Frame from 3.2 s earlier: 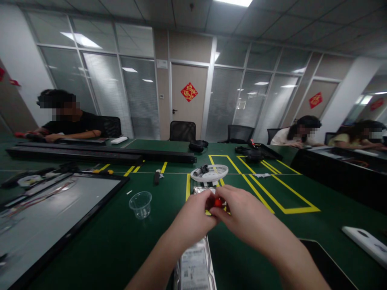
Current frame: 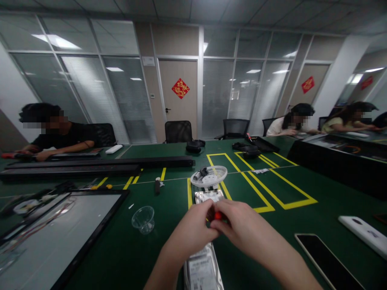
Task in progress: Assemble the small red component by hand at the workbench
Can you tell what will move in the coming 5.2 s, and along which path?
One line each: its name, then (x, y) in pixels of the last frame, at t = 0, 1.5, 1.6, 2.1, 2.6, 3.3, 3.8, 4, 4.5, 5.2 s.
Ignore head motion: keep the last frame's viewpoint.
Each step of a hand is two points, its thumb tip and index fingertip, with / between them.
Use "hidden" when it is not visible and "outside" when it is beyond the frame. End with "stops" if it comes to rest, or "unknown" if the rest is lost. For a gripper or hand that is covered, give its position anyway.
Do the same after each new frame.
left hand: (215, 231)/(219, 221) (217, 228)/(221, 210) (217, 227)/(222, 209) (213, 230)/(220, 219) (219, 227)/(221, 219) (218, 229)/(221, 219) (216, 230)/(222, 221) (218, 228)/(222, 214) (220, 231)/(222, 220) (219, 229)/(224, 213)
right hand: (216, 222)/(214, 219) (219, 221)/(208, 215) (222, 221)/(205, 220) (212, 221)/(214, 217) (217, 219)/(214, 217) (217, 220)/(215, 220) (216, 222)/(216, 220) (220, 220)/(210, 221) (218, 220)/(216, 221) (222, 221)/(208, 220)

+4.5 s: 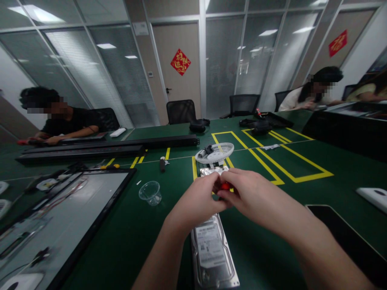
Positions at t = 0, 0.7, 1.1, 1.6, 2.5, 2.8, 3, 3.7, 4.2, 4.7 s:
right hand: (224, 191)/(222, 192) (229, 191)/(214, 191) (230, 192)/(218, 192) (229, 189)/(219, 192) (230, 189)/(218, 189) (228, 191)/(218, 191) (224, 192)/(224, 193) (231, 190)/(219, 192) (226, 190)/(224, 191) (227, 191)/(223, 190)

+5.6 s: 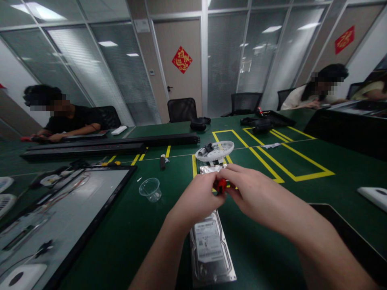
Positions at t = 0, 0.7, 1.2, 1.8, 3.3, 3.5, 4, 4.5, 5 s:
right hand: (230, 188)/(219, 188) (226, 188)/(221, 187) (228, 187)/(218, 189) (222, 189)/(221, 188) (226, 188)/(220, 189) (224, 189)/(220, 188) (227, 188)/(218, 189) (226, 188)/(218, 190) (224, 188)/(222, 189)

